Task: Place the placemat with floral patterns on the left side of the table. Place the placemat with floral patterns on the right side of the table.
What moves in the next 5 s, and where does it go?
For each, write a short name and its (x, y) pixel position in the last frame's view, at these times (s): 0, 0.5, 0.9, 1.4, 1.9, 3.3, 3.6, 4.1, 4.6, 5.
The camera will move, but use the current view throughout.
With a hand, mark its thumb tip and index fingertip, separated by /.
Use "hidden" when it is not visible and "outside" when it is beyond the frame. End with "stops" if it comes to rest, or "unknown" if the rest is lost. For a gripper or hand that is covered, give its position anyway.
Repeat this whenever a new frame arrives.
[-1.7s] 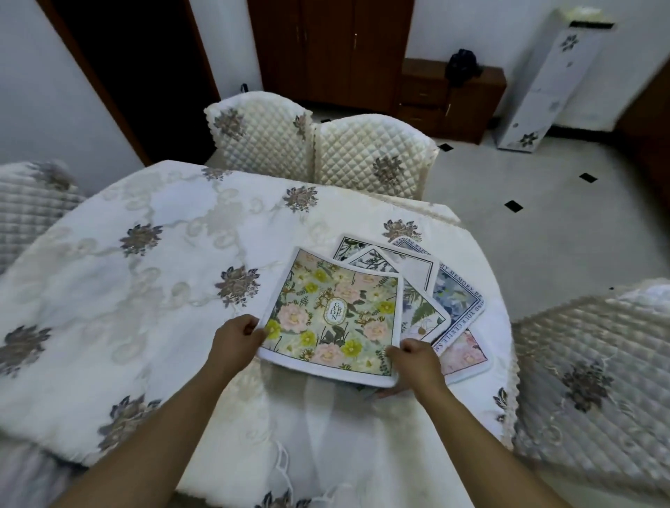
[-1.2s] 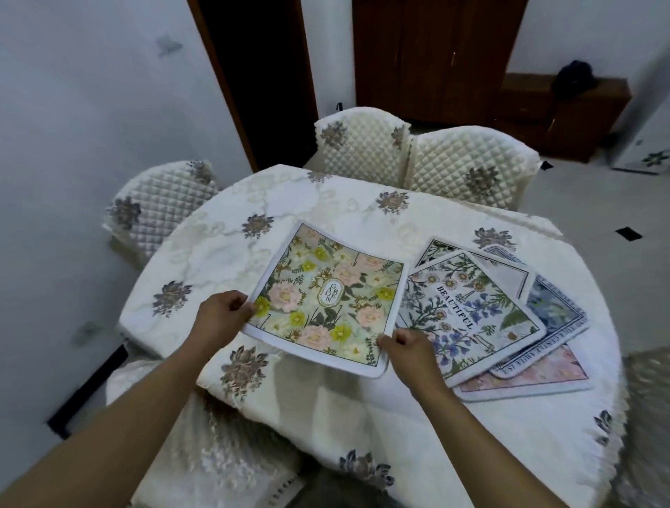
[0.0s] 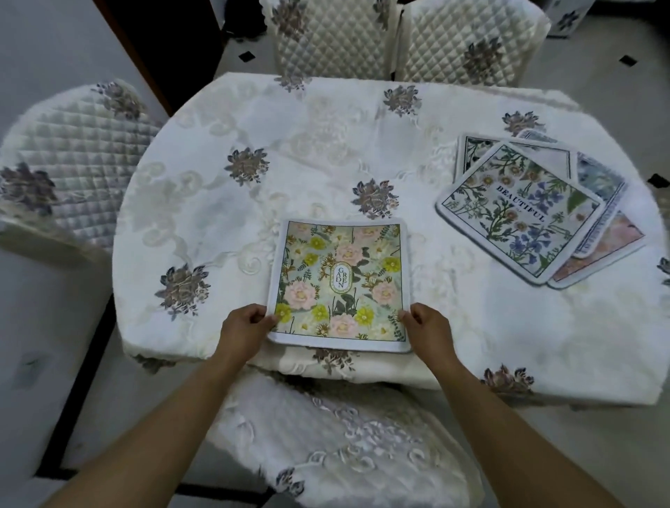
wildflower placemat with BEAUTIFUL in capitals: (520, 206) (520, 206) (520, 206) (520, 206) (520, 206) (423, 197) (333, 214) (206, 223) (11, 208) (13, 155)
left hand: (276, 317)/(270, 325) (278, 327)/(269, 327) (278, 325)/(275, 320) (298, 329)/(290, 322) (422, 275)/(410, 268) (338, 217)/(338, 227) (229, 238)/(230, 248) (95, 263)/(93, 279) outside outside
right hand: (403, 310)/(419, 328) (402, 319)/(410, 337) (399, 324)/(405, 331) (440, 328)/(448, 325) (561, 287)/(563, 295) (500, 229)/(526, 247) (414, 254)/(442, 269) (292, 244)/(314, 255) (94, 239)/(99, 248) (88, 194)/(84, 207)

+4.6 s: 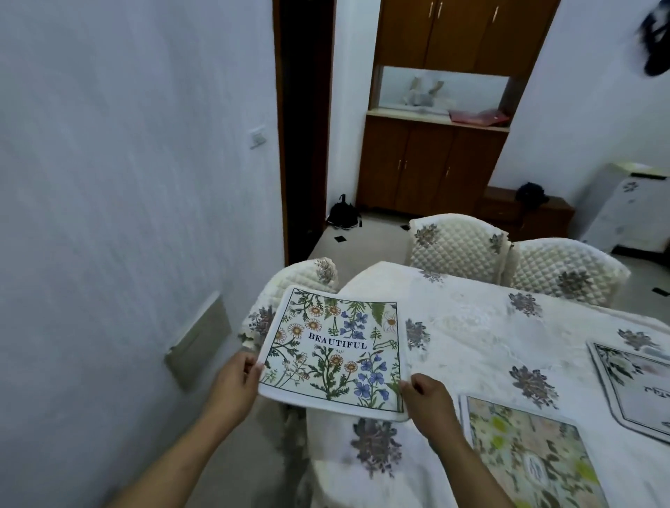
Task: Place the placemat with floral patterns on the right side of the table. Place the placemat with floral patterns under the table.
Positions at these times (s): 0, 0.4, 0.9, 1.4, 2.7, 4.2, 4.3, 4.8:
wildflower placemat with BEAUTIFUL in capitals: (336, 349) (331, 311) (336, 265) (378, 291) (374, 334) (387, 339) stops
left hand: (260, 365)/(258, 372) (263, 308)/(259, 314) (282, 250)/(279, 255) (341, 250)/(338, 251) (361, 291)/(358, 289) (399, 196)/(401, 198) (405, 192)/(408, 194) (441, 188)/(442, 189)
right hand: (400, 385)/(422, 396) (382, 348)/(395, 359) (367, 298)/(370, 306) (366, 324)/(353, 330) (342, 354)/(333, 348) (409, 218)/(408, 222) (413, 213)/(412, 217) (458, 203)/(458, 205)

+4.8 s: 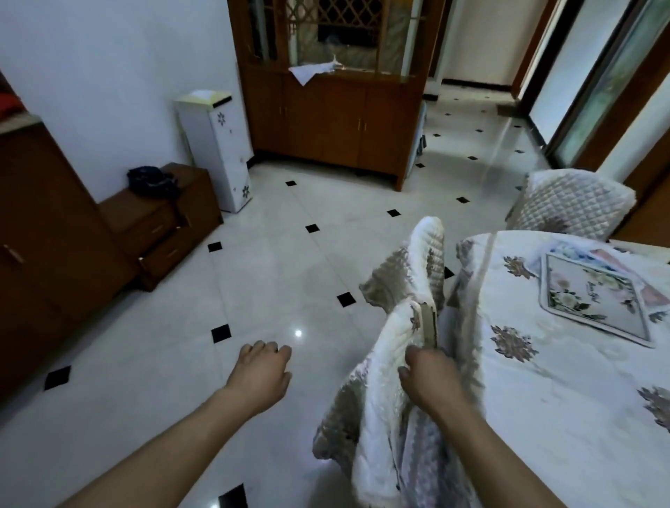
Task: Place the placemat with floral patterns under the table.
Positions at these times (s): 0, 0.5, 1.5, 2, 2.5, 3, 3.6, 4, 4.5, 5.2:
white placemat with corner flowers and cursive Beautiful: (594, 295) (594, 295) (594, 295) (594, 295) (587, 291) (586, 301) (581, 281) (581, 294) (558, 363) (567, 397)
left hand: (289, 368)/(282, 362) (275, 256)/(273, 251) (412, 199)/(415, 197) (483, 210)/(490, 210) (548, 250)/(556, 248) (565, 258)/(571, 256) (559, 235)/(563, 235) (557, 234)/(567, 237) (526, 287)/(534, 290) (533, 328)/(537, 328)
right hand: (404, 367)/(414, 370) (355, 281)/(366, 281) (443, 240)/(454, 240) (484, 255)/(495, 258) (560, 297)/(568, 302) (566, 304)/(580, 316) (577, 286)/(573, 289) (565, 298)/(563, 304) (546, 388)/(545, 400) (573, 442)/(573, 451)

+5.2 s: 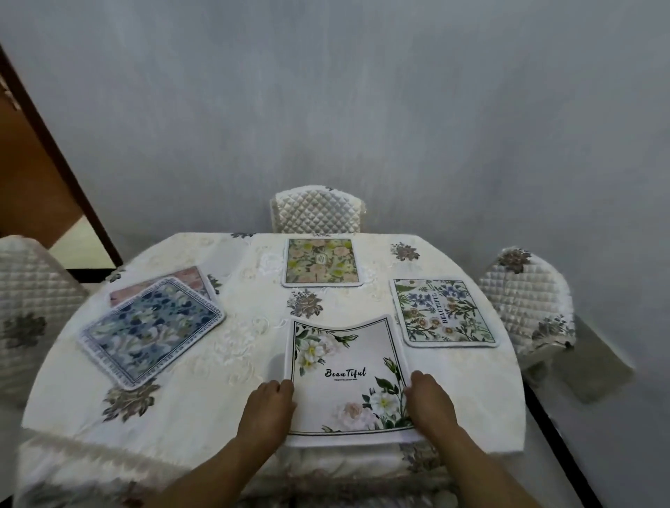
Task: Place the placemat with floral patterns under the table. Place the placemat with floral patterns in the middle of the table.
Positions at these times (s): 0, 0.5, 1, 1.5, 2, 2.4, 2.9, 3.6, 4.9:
white placemat with corner flowers and cursive Beautiful: (345, 377) (352, 393) (351, 392) (364, 389) stops
blue floral placemat with lettered border: (152, 330) (152, 330) (152, 330) (152, 330) (152, 330) (152, 330) (152, 330) (163, 333) (206, 405)
left hand: (293, 402)/(288, 397) (304, 418)/(303, 419) (309, 437)/(301, 418) (225, 434)/(211, 410) outside outside (25, 372)/(30, 359) (94, 319)/(94, 313) (113, 441)/(109, 436)
right hand: (410, 386)/(412, 387) (412, 402)/(418, 406) (416, 408)/(416, 401) (346, 379)/(341, 362) (192, 444)/(198, 427) (170, 412)/(182, 400) (169, 371)/(175, 367) (156, 352)/(163, 355) (251, 408)/(246, 415)

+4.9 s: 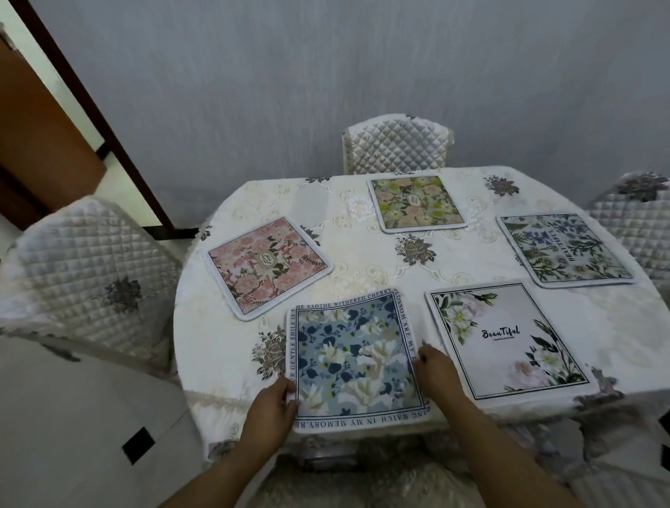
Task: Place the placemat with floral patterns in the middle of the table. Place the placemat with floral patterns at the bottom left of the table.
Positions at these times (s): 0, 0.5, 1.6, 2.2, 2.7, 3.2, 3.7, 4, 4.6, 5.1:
pink floral placemat: (266, 262) (266, 262) (266, 262) (266, 262) (266, 262) (266, 262) (267, 263) (252, 263) (172, 240) (178, 224)
left hand: (297, 401)/(295, 397) (289, 393)/(287, 379) (229, 404)/(233, 382) (62, 381)/(79, 352) (99, 340)/(110, 316) (201, 287)/(198, 284) (225, 272)/(225, 277) (211, 264)/(214, 261) (124, 216)/(117, 215) (142, 195)/(141, 194)
right hand: (420, 362)/(424, 369) (411, 358)/(416, 364) (369, 338)/(363, 328) (241, 326)/(242, 313) (241, 306)/(243, 298) (298, 259)/(301, 258) (300, 255)/(321, 251) (302, 257)/(301, 262) (207, 271)/(194, 273) (190, 266)/(175, 273)

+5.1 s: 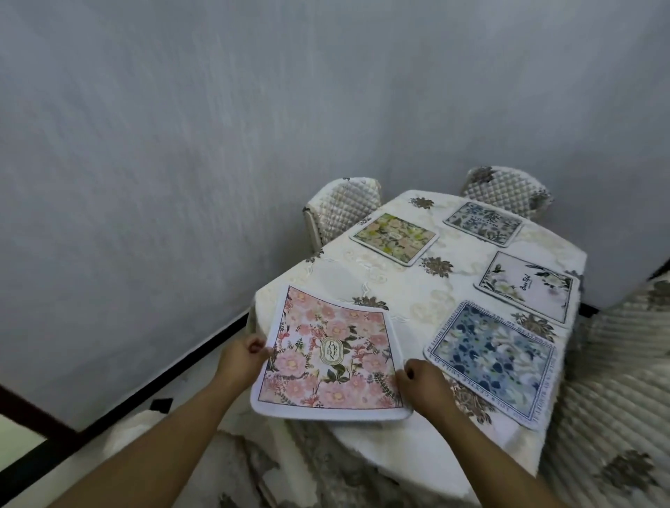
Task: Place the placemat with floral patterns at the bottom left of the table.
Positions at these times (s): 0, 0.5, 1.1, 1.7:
pink floral placemat: (332, 354) (303, 356) (341, 343) (349, 355)
left hand: (272, 352)/(270, 352) (250, 330)/(244, 331) (302, 316)/(298, 316) (308, 341)/(309, 328)
right hand: (401, 374)/(414, 385) (361, 405)/(359, 424) (381, 385)/(378, 399) (376, 399)/(381, 407)

